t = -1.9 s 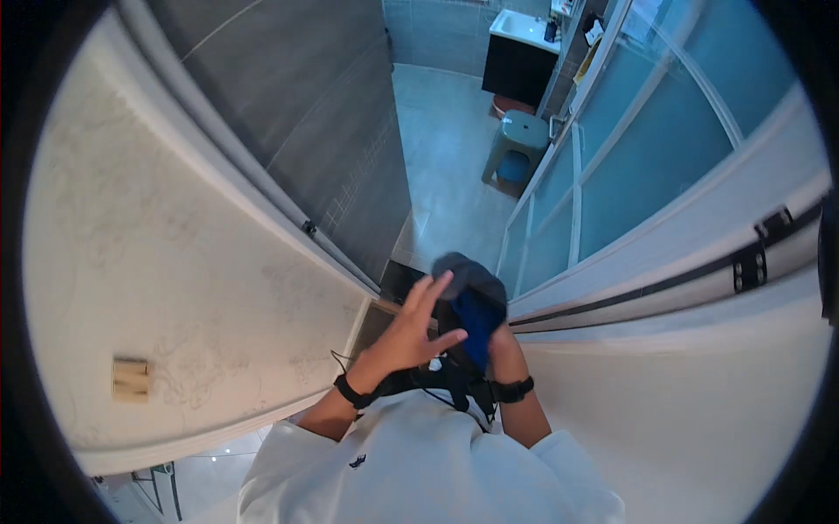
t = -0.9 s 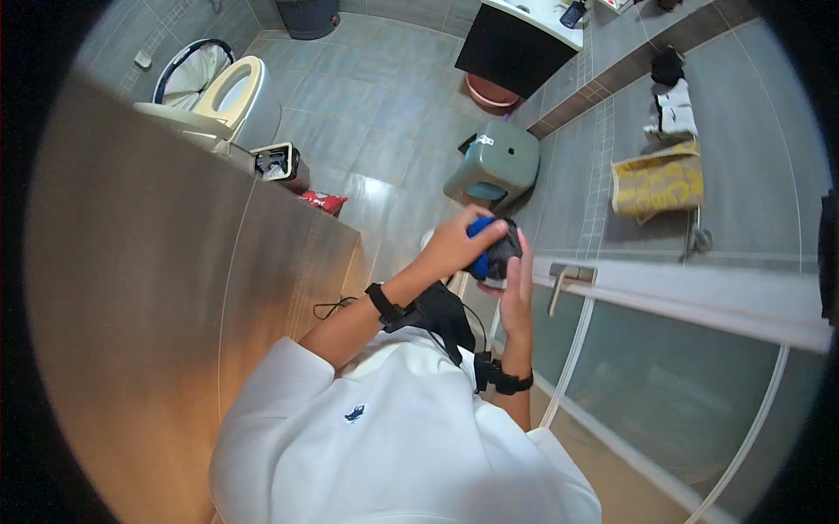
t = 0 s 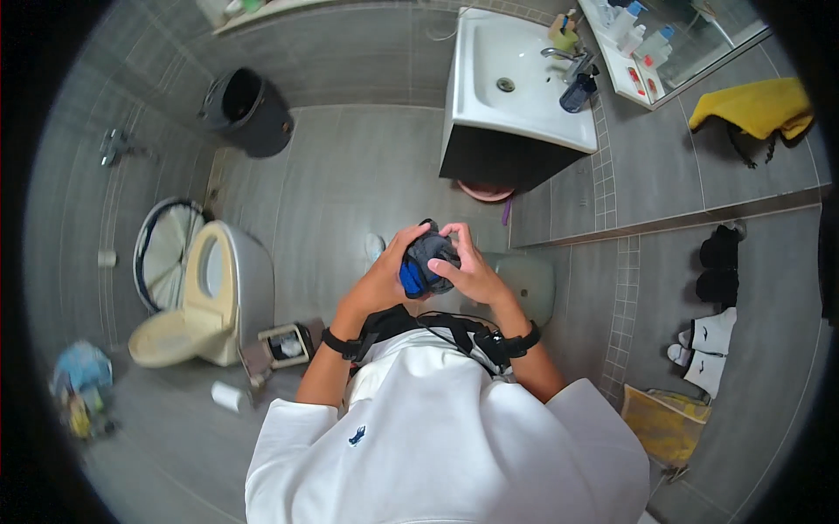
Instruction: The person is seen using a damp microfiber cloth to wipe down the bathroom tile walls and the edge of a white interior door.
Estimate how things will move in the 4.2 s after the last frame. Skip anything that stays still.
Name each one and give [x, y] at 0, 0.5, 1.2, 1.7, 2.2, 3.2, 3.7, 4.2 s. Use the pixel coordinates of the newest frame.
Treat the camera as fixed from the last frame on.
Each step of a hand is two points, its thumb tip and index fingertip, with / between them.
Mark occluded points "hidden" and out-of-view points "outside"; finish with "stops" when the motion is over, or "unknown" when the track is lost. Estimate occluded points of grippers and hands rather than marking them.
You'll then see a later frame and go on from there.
blue and gray microfiber cloth: [427, 263] [410, 149] [505, 85] [511, 116] [496, 117] [493, 87] stops
chrome faucet lever: [564, 72] [564, 72] [578, 80] [586, 91] [589, 84] [588, 75] stops
left hand: [429, 296]/[429, 225] [406, 157]/[410, 130] [495, 84]/[506, 71] [501, 115]/[513, 109] [500, 106]/[515, 105] [533, 95]/[532, 104] [535, 83]/[534, 95] [536, 100]/[529, 110]
right hand: [432, 261]/[443, 230] [428, 129]/[432, 136] [579, 83]/[569, 88] [581, 98]/[576, 103] [583, 97]/[577, 102] [503, 105]/[509, 106] [519, 84]/[526, 83] [521, 98]/[528, 103]

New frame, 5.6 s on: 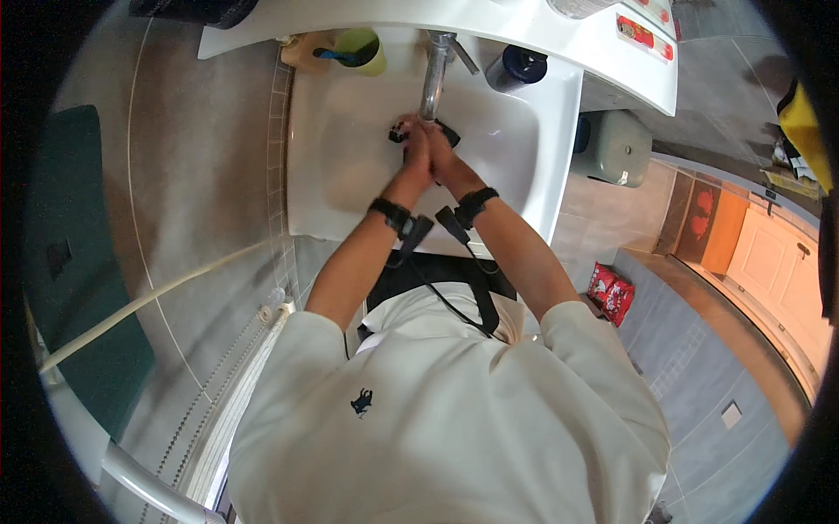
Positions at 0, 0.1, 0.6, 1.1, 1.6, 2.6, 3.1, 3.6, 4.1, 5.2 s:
blue and gray microfiber cloth: [443, 135] [443, 135] [418, 152] [422, 145] [433, 152] [437, 145] [441, 143] [454, 132] stops
left hand: [420, 124]/[431, 131] [423, 123]/[431, 131] [427, 147]/[416, 117] [413, 123]/[418, 123] [422, 126]/[427, 118] [428, 133]/[424, 121] [421, 139]/[414, 121] [413, 122]/[428, 118] [388, 122]/[427, 120] [441, 154]/[420, 119]
right hand: [424, 115]/[405, 121] [427, 113]/[404, 118] [429, 134]/[433, 121] [436, 125]/[428, 129] [455, 122]/[452, 125] [469, 53]/[466, 74] [483, 80]/[469, 97] [438, 140]/[436, 116] [424, 175]/[408, 140] [414, 128]/[425, 123]

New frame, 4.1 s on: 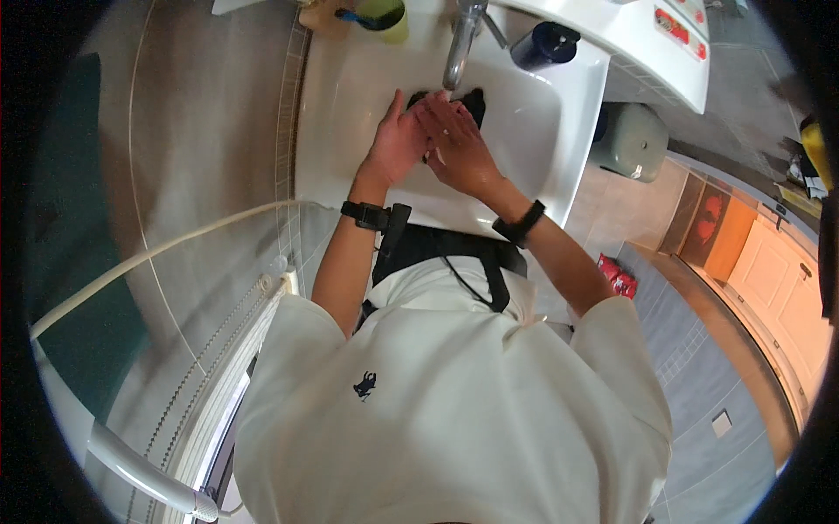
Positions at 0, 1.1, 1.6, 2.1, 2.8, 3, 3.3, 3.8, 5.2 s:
blue and gray microfiber cloth: [465, 103] [465, 103] [465, 103] [465, 103] [465, 103] [465, 103] [465, 103] [465, 103] [439, 119]
left hand: [402, 91]/[442, 92] [455, 128]/[434, 91] [432, 142]/[426, 95] [397, 123]/[390, 94] [407, 96]/[443, 96] [402, 106]/[465, 107] unknown
right hand: [436, 148]/[422, 110] [427, 100]/[438, 97] [419, 97]/[435, 89] [425, 105]/[432, 91] [446, 159]/[423, 127] [458, 196]/[429, 157] [454, 193]/[426, 151] [512, 133]/[475, 96] [461, 135]/[463, 117]

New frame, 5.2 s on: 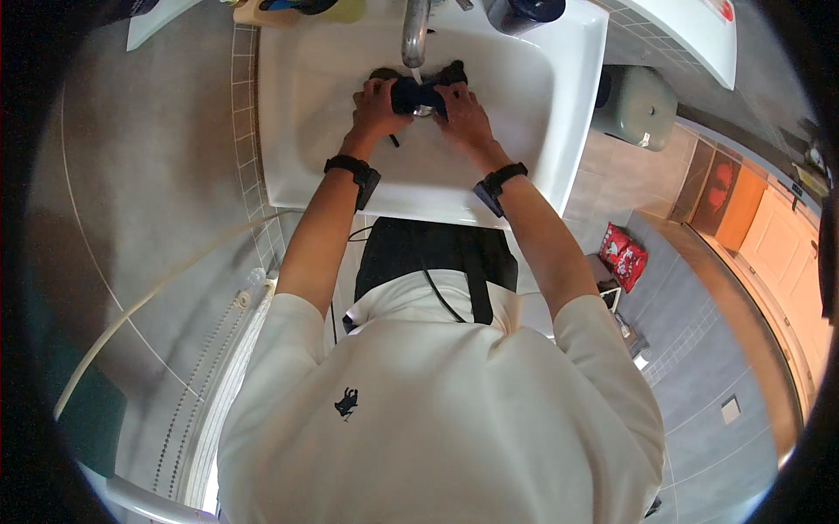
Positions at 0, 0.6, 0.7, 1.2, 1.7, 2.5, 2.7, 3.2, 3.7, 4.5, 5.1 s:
blue and gray microfiber cloth: [417, 96] [407, 89] [417, 91] [426, 106] [413, 105] [414, 91] [401, 94] [371, 101] [363, 101] [428, 91] [434, 91]
chrome faucet lever: [464, 3] hidden hidden hidden hidden hidden hidden hidden hidden outside outside
left hand: [406, 112]/[395, 79] [346, 91]/[334, 79] [357, 93]/[340, 83] [405, 121]/[400, 119] [354, 98]/[375, 105] [346, 60]/[345, 85] [327, 68]/[326, 99] [287, 80]/[290, 109] [282, 86]/[290, 101] [422, 107]/[405, 77] [414, 104]/[408, 92]
right hand: [442, 111]/[443, 92] [495, 90]/[495, 82] [509, 95]/[507, 89] [433, 108]/[421, 84] [479, 98]/[487, 99] [489, 81]/[489, 78] [474, 85]/[474, 82] [446, 76]/[444, 74] [441, 71]/[434, 68] [458, 44]/[442, 6] [481, 140]/[480, 118]

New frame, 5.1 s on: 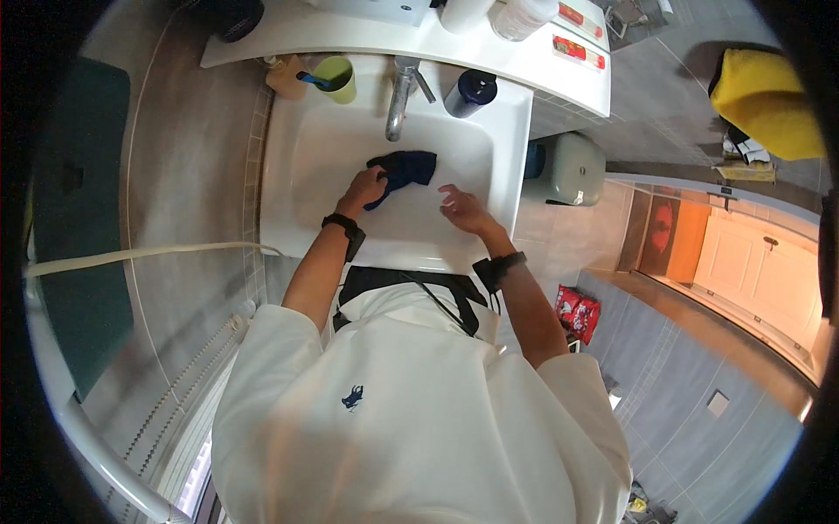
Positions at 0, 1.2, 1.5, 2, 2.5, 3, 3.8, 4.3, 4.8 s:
blue and gray microfiber cloth: [402, 170] [409, 184] [396, 206] [396, 196] [380, 189] [388, 186] [378, 185] [408, 174] [401, 183]
left hand: [387, 179]/[382, 170] [395, 195]/[400, 171] [377, 223]/[390, 204] [391, 200]/[401, 186] [376, 200]/[388, 186] [374, 194]/[387, 177] [352, 163]/[359, 138] [402, 193]/[396, 151] [392, 209]/[391, 150]
right hand: [443, 207]/[441, 190] [428, 178]/[430, 174] [434, 203]/[433, 197] [416, 211]/[414, 218] [430, 262]/[433, 236] [600, 197]/[551, 122] [402, 215]/[414, 144] [447, 156]/[416, 151] [404, 153]/[394, 160]

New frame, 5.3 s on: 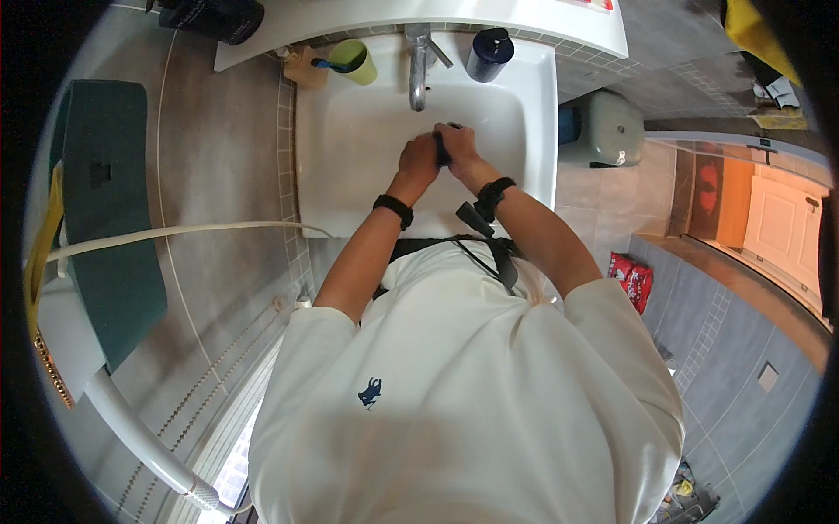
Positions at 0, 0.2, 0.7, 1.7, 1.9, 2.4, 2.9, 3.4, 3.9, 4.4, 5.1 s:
blue and gray microfiber cloth: [442, 148] [445, 144] [449, 133] [454, 125] [453, 122] [446, 119] [450, 119] [474, 134] [463, 123] [441, 117] [431, 128]
left hand: [441, 155]/[436, 145] [445, 154]/[439, 144] [445, 158]/[434, 142] [435, 119]/[436, 113] [429, 126]/[430, 118] [428, 131]/[427, 116] [427, 135]/[426, 117] [446, 122]/[454, 107] [442, 101]/[462, 84] [431, 127]/[426, 115] [432, 145]/[432, 136]
right hand: [436, 126]/[434, 130] [437, 125]/[439, 130] [460, 105]/[448, 113] [450, 159]/[446, 143] [447, 156]/[449, 141] [443, 141]/[447, 127] [446, 153]/[442, 137] [495, 92]/[426, 138] [462, 153]/[451, 142] [452, 139]/[449, 121] [441, 142]/[437, 110]

